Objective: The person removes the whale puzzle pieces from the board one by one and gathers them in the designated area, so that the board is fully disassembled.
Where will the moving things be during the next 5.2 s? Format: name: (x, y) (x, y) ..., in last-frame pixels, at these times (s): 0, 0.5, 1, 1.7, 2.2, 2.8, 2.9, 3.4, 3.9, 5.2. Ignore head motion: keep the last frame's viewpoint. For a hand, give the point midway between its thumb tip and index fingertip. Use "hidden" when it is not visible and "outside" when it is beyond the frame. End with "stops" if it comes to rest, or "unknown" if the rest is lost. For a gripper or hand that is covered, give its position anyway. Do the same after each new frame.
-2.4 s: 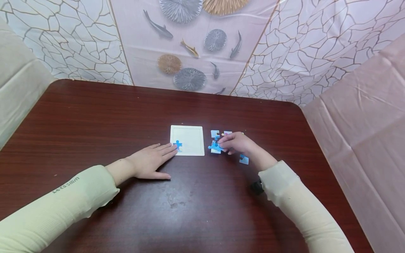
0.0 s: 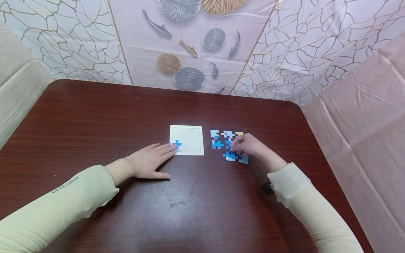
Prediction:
right hand: (234, 148) (217, 140) (206, 140) (193, 139) (188, 139) (183, 140) (183, 140) (182, 142) (182, 142) (189, 140)

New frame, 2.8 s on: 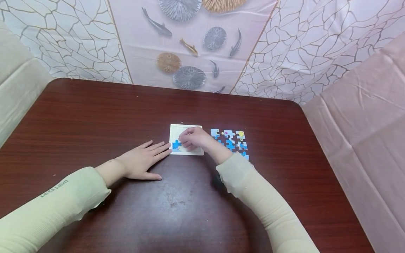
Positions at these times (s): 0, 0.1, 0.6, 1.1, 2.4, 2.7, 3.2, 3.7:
blue and white jigsaw corner piece: (177, 146) (177, 146) (176, 146) (176, 146) (183, 145) (190, 144) (198, 145) (207, 147)
right hand: (184, 139) (184, 139) (182, 141) (182, 142) (190, 139) (196, 138) (204, 140) (212, 143)

